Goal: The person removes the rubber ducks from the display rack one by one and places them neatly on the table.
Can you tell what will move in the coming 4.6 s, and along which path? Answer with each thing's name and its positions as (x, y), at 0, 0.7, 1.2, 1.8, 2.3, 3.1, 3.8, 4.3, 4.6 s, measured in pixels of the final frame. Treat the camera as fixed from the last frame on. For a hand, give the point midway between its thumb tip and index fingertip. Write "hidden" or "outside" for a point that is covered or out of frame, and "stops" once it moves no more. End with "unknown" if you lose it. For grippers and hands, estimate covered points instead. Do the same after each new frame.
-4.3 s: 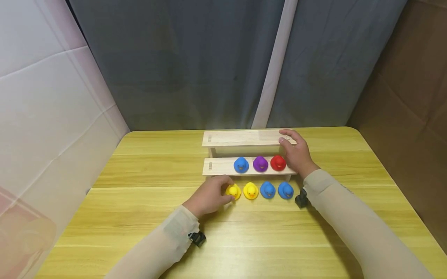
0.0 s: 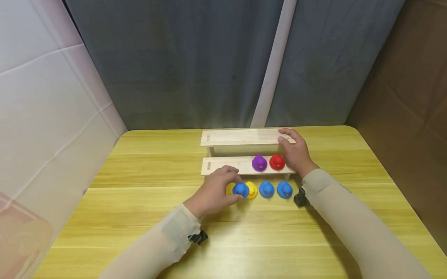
blue rubber duck: (241, 190) (242, 199) (242, 201) (242, 203) stops
left hand: (233, 191) (234, 199) (233, 202) unknown

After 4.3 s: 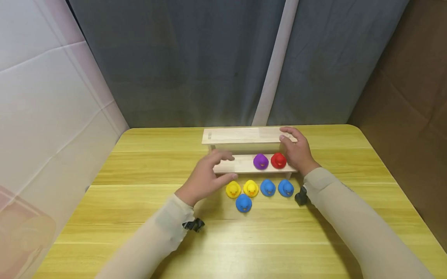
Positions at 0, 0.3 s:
left hand: (226, 168) (207, 143)

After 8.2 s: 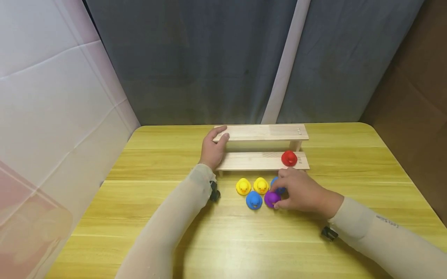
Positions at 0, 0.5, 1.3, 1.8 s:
right hand: (262, 201) (263, 201) (273, 165) (279, 158)

